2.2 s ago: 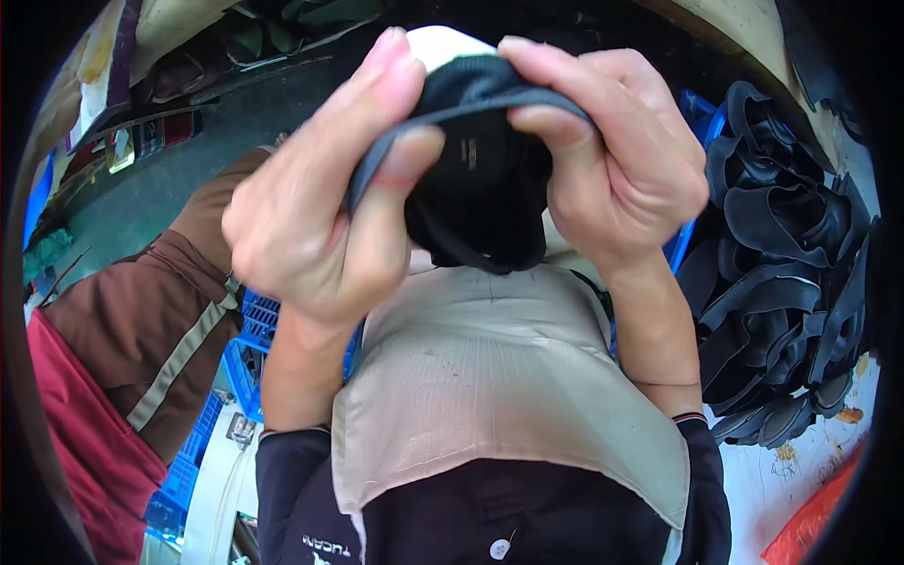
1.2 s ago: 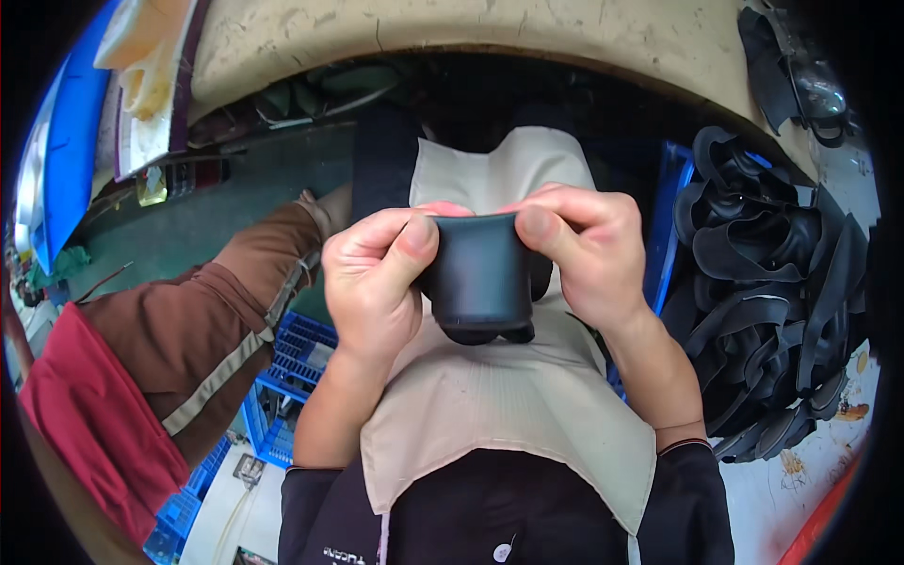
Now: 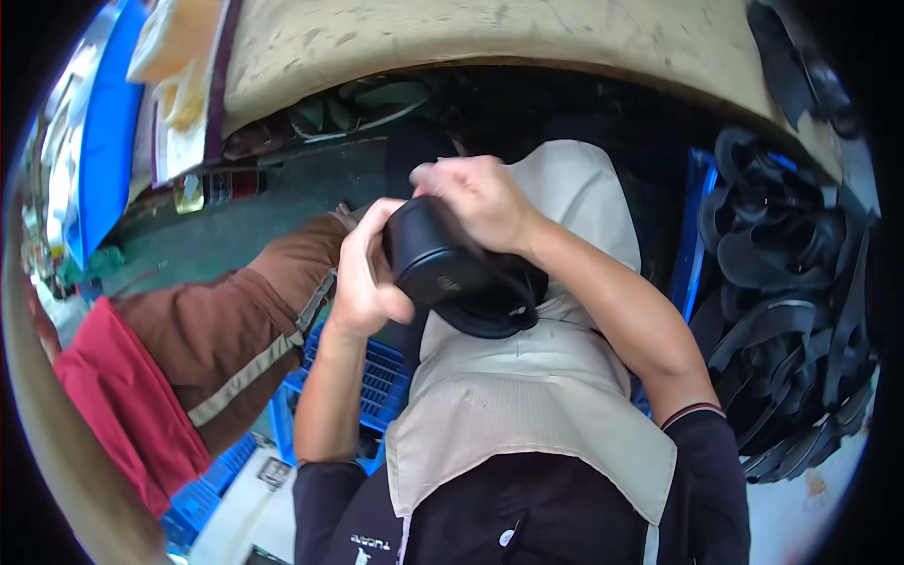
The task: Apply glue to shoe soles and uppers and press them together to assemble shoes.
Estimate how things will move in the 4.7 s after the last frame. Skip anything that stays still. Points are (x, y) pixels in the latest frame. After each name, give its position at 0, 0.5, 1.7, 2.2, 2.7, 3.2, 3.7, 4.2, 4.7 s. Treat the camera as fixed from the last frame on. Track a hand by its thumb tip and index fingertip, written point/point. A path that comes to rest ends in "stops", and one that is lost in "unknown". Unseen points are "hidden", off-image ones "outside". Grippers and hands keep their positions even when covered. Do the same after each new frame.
black wedge sandal with white sole: (455, 266) (442, 309) (444, 220) (427, 277) (428, 292) (439, 277) (444, 268) (443, 267) (438, 260)
left hand: (423, 264)/(411, 218) (394, 245)/(394, 268) (404, 341)/(374, 277) (386, 223)/(377, 188) (386, 225)/(375, 202) (367, 199)/(389, 189) (372, 202)/(422, 201) (340, 216)/(395, 199) (336, 222)/(394, 204)
right hand: (421, 190)/(420, 210) (461, 359)/(435, 260) (481, 178)/(464, 76) (436, 230)/(399, 175) (412, 239)/(411, 232) (428, 164)/(430, 189) (400, 177)/(447, 206) (413, 186)/(447, 217) (431, 188)/(456, 227)

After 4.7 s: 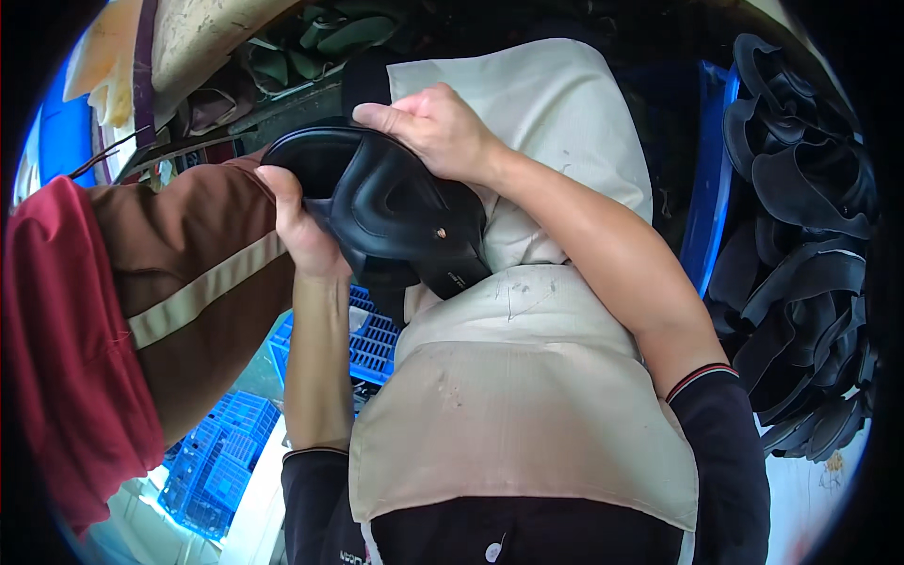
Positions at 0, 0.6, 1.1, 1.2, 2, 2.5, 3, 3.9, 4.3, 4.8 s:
black wedge sandal with white sole: (391, 202) (339, 227) (333, 246) (332, 251) (314, 282) (306, 287) (211, 339) (298, 281) (439, 192) (420, 198)
left hand: (263, 177)/(328, 142) (256, 163)/(302, 157) (257, 211)/(294, 201) (255, 223)/(286, 210) (239, 280)/(280, 260) (238, 293)/(269, 270) (176, 371)/(233, 283) (221, 268)/(288, 179) (382, 160)/(424, 125) (394, 159)/(389, 138)
right hand: (367, 113)/(412, 157) (418, 292)/(438, 274) (405, 282)/(427, 257) (394, 278)/(413, 251) (304, 228)/(348, 248) (281, 240)/(321, 253) (167, 295)/(181, 287) (273, 299)/(253, 231) (413, 137)/(410, 126) (403, 134)/(415, 126)

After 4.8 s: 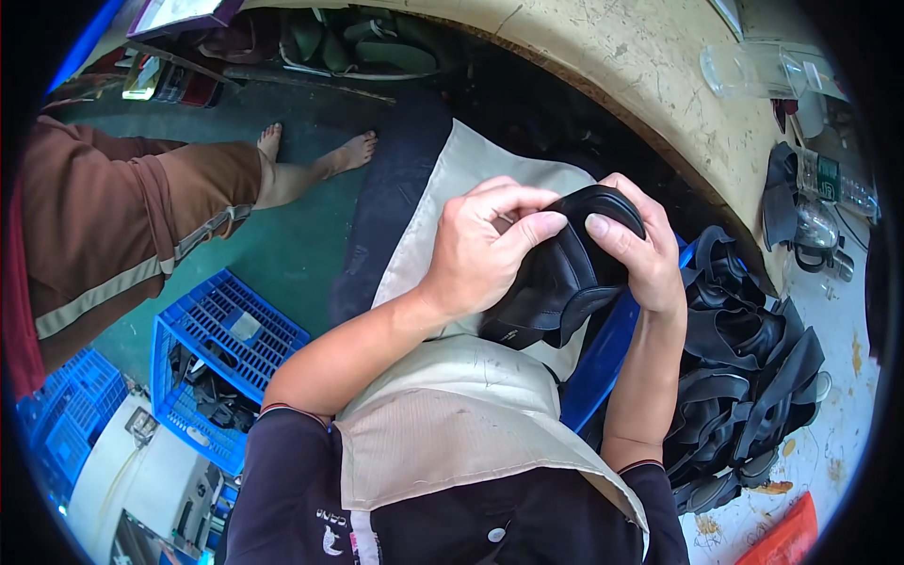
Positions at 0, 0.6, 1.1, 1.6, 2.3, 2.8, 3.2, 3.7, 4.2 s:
black wedge sandal with white sole: (561, 268) (547, 253) (545, 261) (542, 254) (555, 262) (573, 270) (567, 277) (566, 275) (574, 279)
left hand: (546, 224)/(548, 204) (569, 167)/(559, 186) (564, 168)/(536, 186) (575, 148)/(559, 187) (545, 185)/(532, 228) (557, 198)/(547, 225) (549, 224)/(547, 236) (550, 224)/(548, 236) (559, 222)/(546, 246)
right hand: (592, 222)/(589, 217) (568, 207)/(564, 205) (567, 211)/(562, 213) (558, 214)/(545, 209) (590, 218)/(569, 204) (611, 232)/(589, 211) (614, 244)/(584, 220) (625, 241)/(595, 220) (630, 255)/(597, 233)

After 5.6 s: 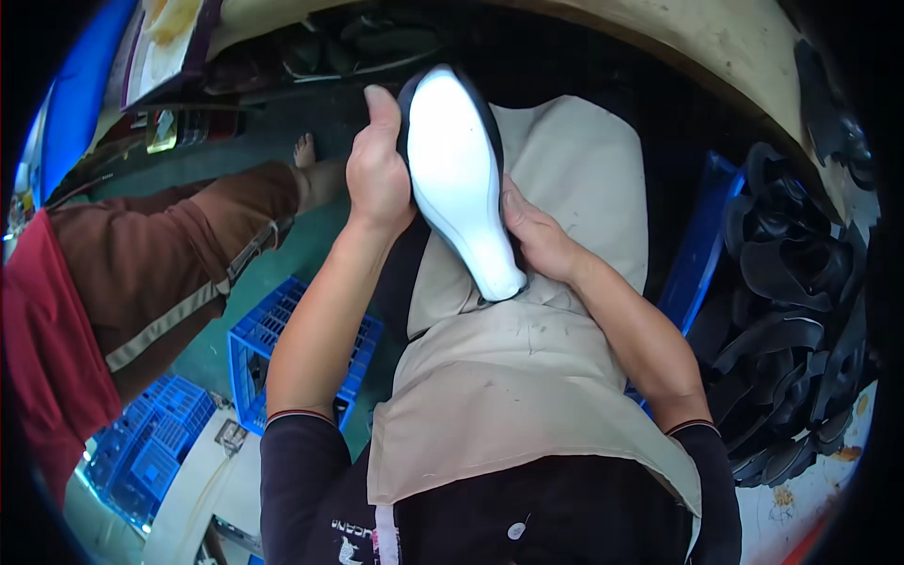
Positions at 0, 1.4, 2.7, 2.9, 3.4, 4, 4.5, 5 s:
black wedge sandal with white sole: (456, 184) (465, 185) (486, 96) (601, 181) (519, 171) (520, 171) (495, 159) (516, 158)
left hand: (375, 98)/(444, 107) (394, 111)/(427, 159) (318, 116)/(337, 78) (419, 223)/(417, 157) (514, 195)/(483, 62) (513, 206)/(477, 73) (495, 232)/(437, 83) (522, 226)/(494, 90)
right hand: (501, 196)/(477, 175) (497, 215)/(480, 170) (661, 93)/(609, 49) (646, 33)/(588, 33) (565, 105)/(561, 85) (582, 130)/(571, 122) (585, 148)/(572, 87) (605, 175)/(608, 157)

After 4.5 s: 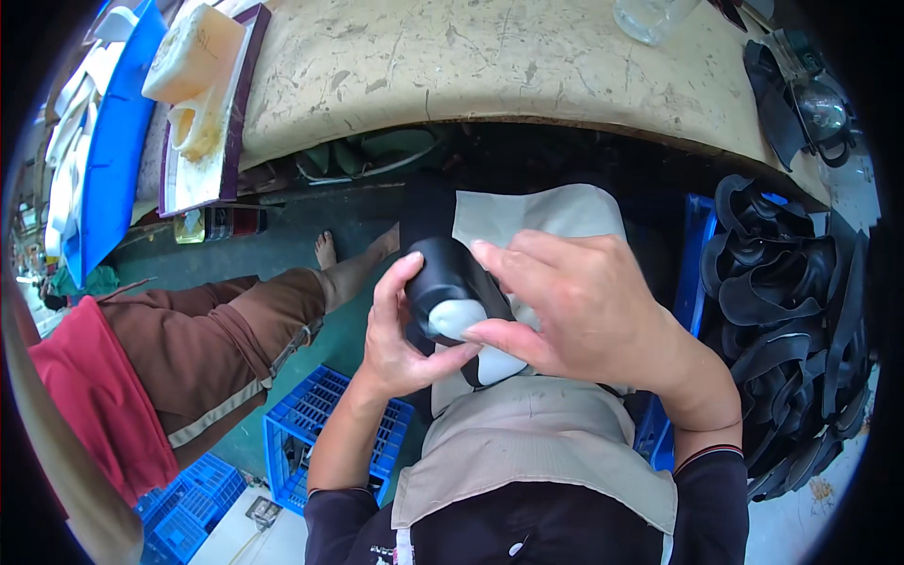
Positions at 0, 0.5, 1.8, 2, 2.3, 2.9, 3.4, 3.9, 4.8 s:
black wedge sandal with white sole: (459, 304) (477, 293) (470, 319) (469, 314) (460, 316) (452, 306) (453, 310) (453, 313) (423, 276)
left hand: (474, 340)/(418, 248) (495, 330)/(457, 245) (463, 357)/(449, 241) (459, 351)/(449, 242) (449, 349)/(434, 237) (415, 285)/(415, 218) (405, 258)/(420, 232) (404, 264)/(412, 242) (400, 299)/(346, 245)
right hand: (509, 294)/(496, 258) (535, 298)/(536, 285) (461, 289)/(434, 245) (457, 296)/(427, 251) (454, 293)/(422, 238) (449, 257)/(428, 210) (441, 264)/(437, 222) (486, 317)/(481, 288) (472, 314)/(483, 291)

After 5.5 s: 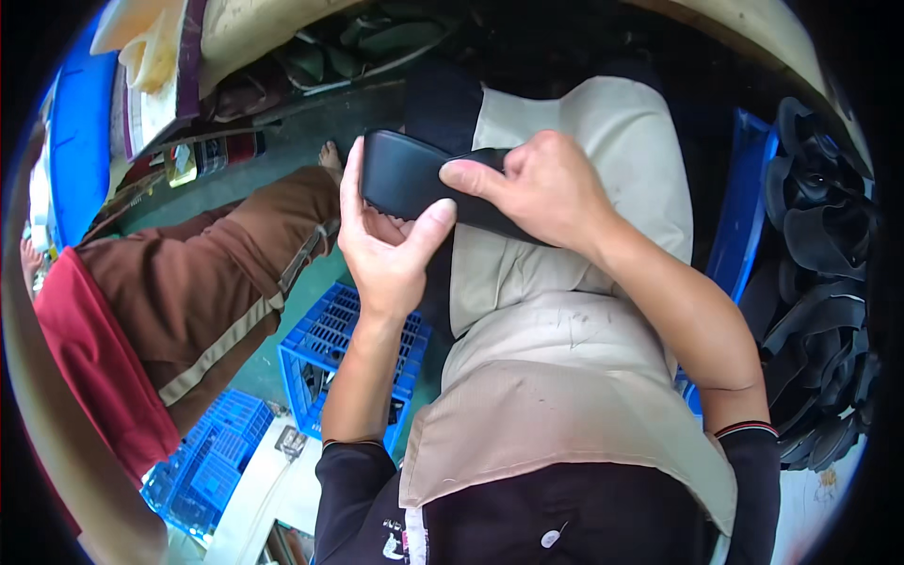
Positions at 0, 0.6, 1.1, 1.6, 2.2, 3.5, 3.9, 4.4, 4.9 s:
black wedge sandal with white sole: (445, 188) (430, 164) (445, 212) (439, 204) (445, 199) (286, 456) hidden hidden hidden
left hand: (450, 213)/(369, 145) (228, 229)/(236, 146) (332, 184)/(365, 175) (335, 176)/(362, 168) (324, 168)/(362, 161) (295, 455)/(289, 457) (403, 336)/(406, 315) unknown
right hand: (465, 177)/(527, 210) (565, 220)/(509, 165) (486, 226)/(507, 244) (486, 260)/(511, 232) (522, 253)/(519, 202) (402, 381)/(380, 339) (585, 477)/(583, 451) unknown

